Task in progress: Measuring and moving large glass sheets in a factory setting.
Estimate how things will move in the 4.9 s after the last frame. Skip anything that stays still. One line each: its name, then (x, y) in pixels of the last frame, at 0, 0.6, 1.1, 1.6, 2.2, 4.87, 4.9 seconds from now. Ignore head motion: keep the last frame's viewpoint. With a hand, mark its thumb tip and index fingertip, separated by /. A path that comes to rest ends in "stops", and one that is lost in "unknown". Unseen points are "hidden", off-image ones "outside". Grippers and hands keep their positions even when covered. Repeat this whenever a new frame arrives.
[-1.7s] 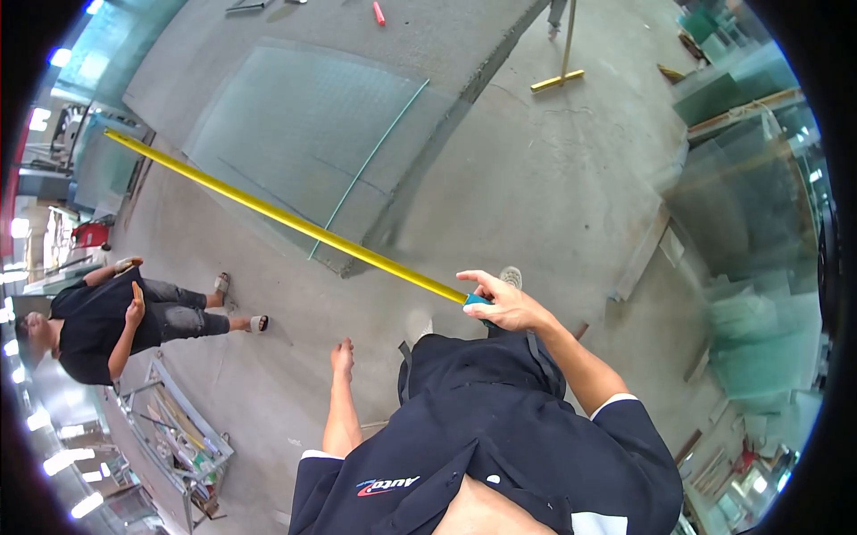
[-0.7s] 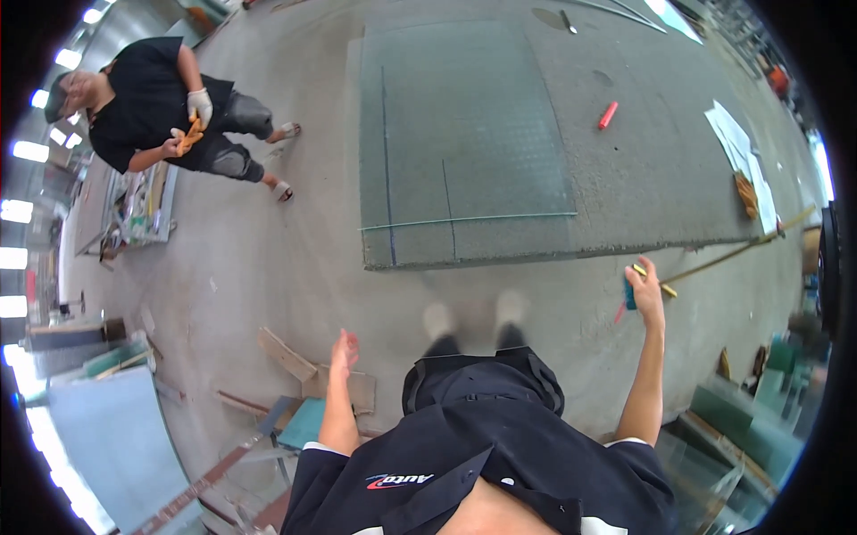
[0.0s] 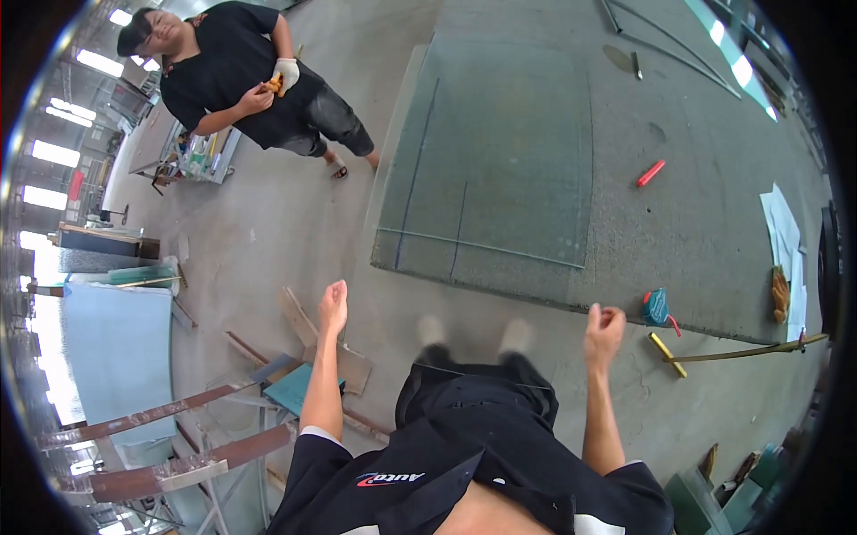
large clear glass sheet: (479, 221) (437, 200) (414, 194) (402, 184) (402, 186) (200, 131) (200, 131)
left hand: (344, 282)/(341, 285) (370, 250)/(373, 267) (346, 249)/(349, 265) (344, 245)/(347, 260) (359, 247)/(363, 262) (317, 363)/(321, 369) (322, 353)/(327, 358)
right hand: (595, 307)/(606, 311) (563, 309)/(563, 336) (540, 312)/(537, 342) (535, 309)/(531, 335) (536, 316)/(533, 344) (352, 373)/(363, 380) (349, 370)/(360, 378)

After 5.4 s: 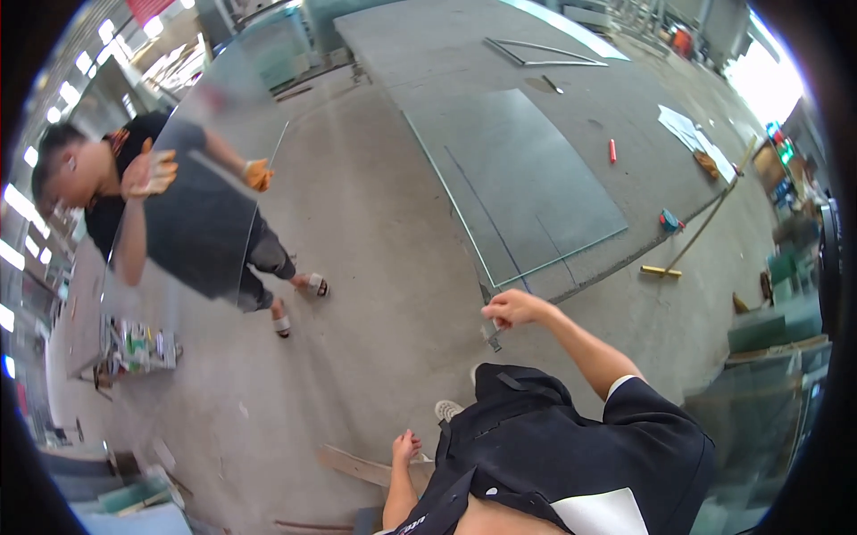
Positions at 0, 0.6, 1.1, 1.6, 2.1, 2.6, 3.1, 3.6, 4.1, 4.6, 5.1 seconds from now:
rectangular greenish glass sheet: (512, 181) (512, 181) (521, 186) (523, 180) (499, 159) (490, 191) (488, 167) (563, 94) (583, 92) (670, 259) (670, 530)
left hand: (409, 429)/(415, 433) (376, 264)/(364, 280) (508, 109)/(510, 108) (548, 130)/(553, 126) (522, 120)/(527, 107) (401, 152)/(399, 173) (409, 62)/(419, 70) outside outside/(517, 3) outside/(593, 0) unknown
right hand: (484, 311)/(493, 321) (560, 157)/(577, 156) (564, 150)/(584, 159) (567, 150)/(584, 164) (528, 143)/(545, 149) (443, 252)/(441, 248) (469, 191)/(451, 185) (620, 71)/(628, 86) (646, 67)/(649, 87) (732, 388)/(706, 396) outside

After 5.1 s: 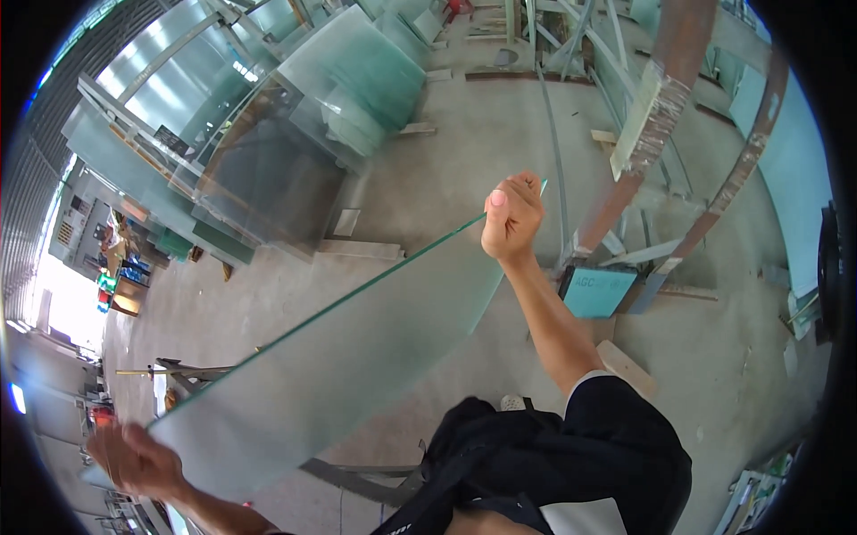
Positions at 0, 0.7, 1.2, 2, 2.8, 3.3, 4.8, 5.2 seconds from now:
rectangular greenish glass sheet: (328, 368) (364, 125) (422, 59) (468, 42) (445, 56) (430, 68) (424, 89) (413, 89)
left hand: (121, 420)/(134, 435) (359, 42)/(322, 40) (417, 2)/(395, 4) (438, 35)/(429, 40) (429, 45)/(427, 46) (417, 55)/(416, 57) (404, 79)/(402, 79) (400, 72)/(395, 73)
right hand: (496, 191)/(500, 213) (449, 92)/(454, 83) (470, 38)/(467, 37) (464, 15)/(465, 15) (442, 33)/(442, 34) (426, 44)/(426, 46) (414, 66)/(416, 66) (409, 67)/(408, 69)

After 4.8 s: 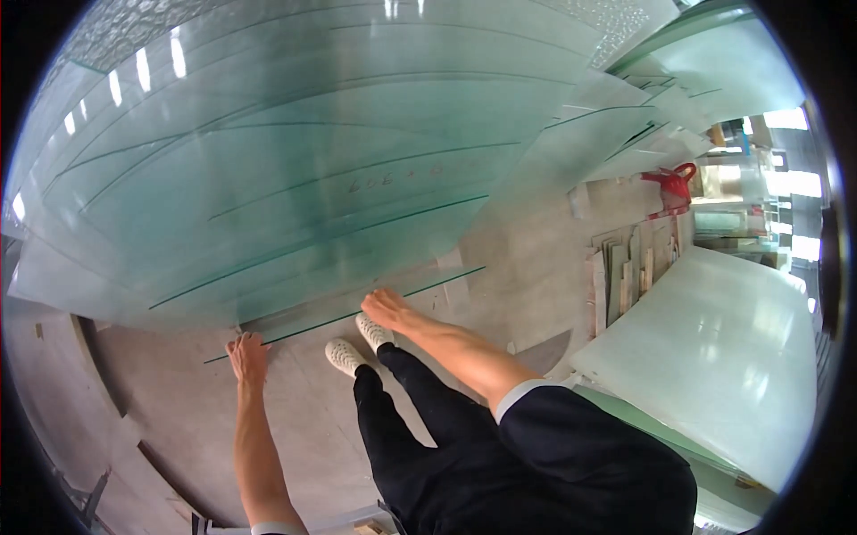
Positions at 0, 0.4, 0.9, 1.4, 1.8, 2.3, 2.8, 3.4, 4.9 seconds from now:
rectangular greenish glass sheet: (341, 312) (338, 279) (307, 270) (307, 270) hidden hidden hidden hidden hidden
left hand: (268, 346)/(259, 344) (270, 340)/(258, 329) (341, 462)/(337, 464) (305, 510)/(310, 504) (314, 517)/(325, 511) outside/(286, 532) outside (119, 497)/(129, 500) unknown
right hand: (373, 308)/(375, 309) (361, 290)/(360, 286) (351, 283)/(351, 266) (379, 383)/(384, 376) (211, 364)/(218, 358) (185, 464)/(189, 458) (139, 482)/(142, 481) unknown

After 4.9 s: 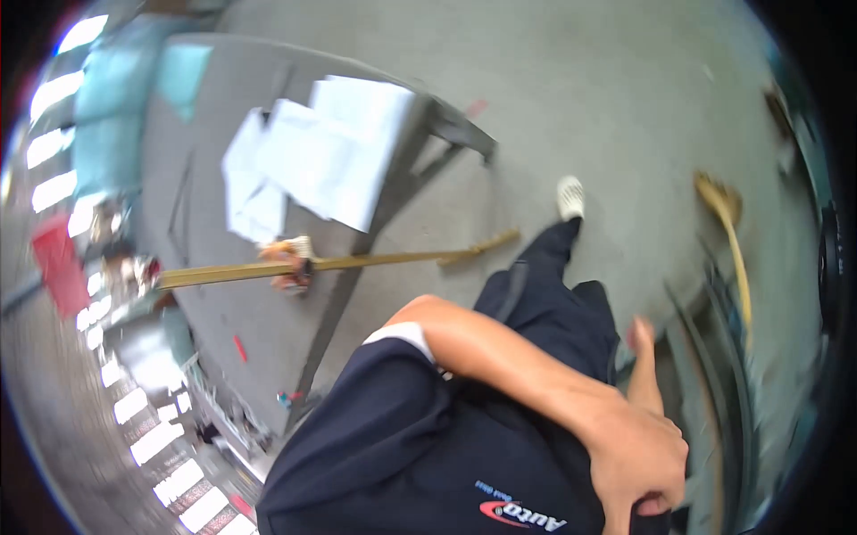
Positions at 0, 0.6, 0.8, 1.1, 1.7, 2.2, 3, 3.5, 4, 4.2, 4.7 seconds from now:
long narrow glass strip: (183, 76) (183, 76) (183, 76) (183, 76) (183, 76) (183, 76) (183, 76) (155, 74) (150, 70) (157, 70) (158, 65)
left hand: outside/(638, 497) outside outside outside/(380, 7) outside (206, 12)/(213, 14) (163, 44)/(167, 38) (163, 41)/(167, 41) (159, 52)/(162, 51) (160, 50)/(163, 49) (166, 44)/(173, 46)
right hand: (630, 307)/(626, 316) (628, 33)/(628, 38) outside outside outside outside (138, 81)/(141, 77) (147, 60)/(147, 57) (147, 57)/(148, 53) (148, 57)/(148, 53) (139, 62)/(140, 61)

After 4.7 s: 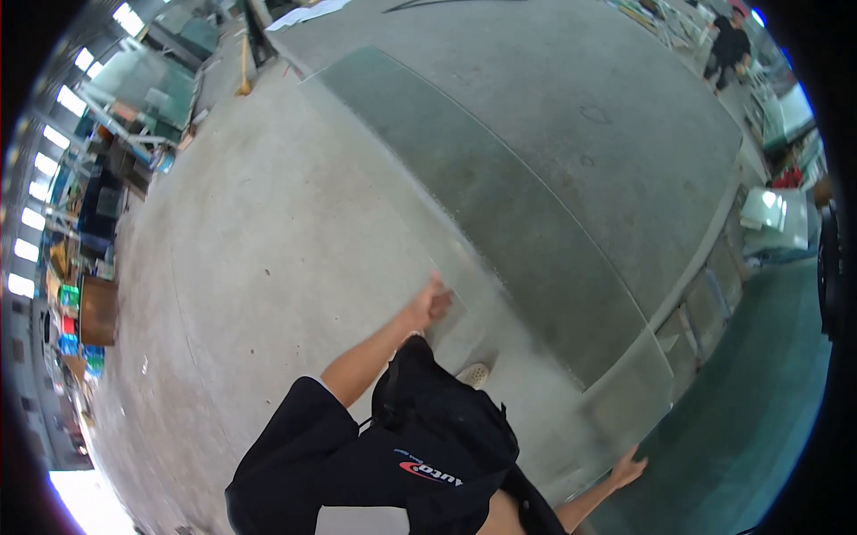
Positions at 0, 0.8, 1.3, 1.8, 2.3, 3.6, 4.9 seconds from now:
long narrow glass strip: (489, 234) (497, 238) (467, 244) (457, 213) (452, 202) (251, 59) outside
left hand: (437, 272)/(451, 285) (361, 159)/(369, 165) (340, 187)/(354, 189) (364, 216)/(361, 210) (373, 180)/(376, 195) (214, 159)/(212, 159) (196, 77)/(197, 77)
right hand: (640, 447)/(639, 454) (550, 395)/(536, 393) (507, 419)/(501, 412) (571, 253)/(585, 258) (544, 186)/(574, 221) (206, 15)/outside outside

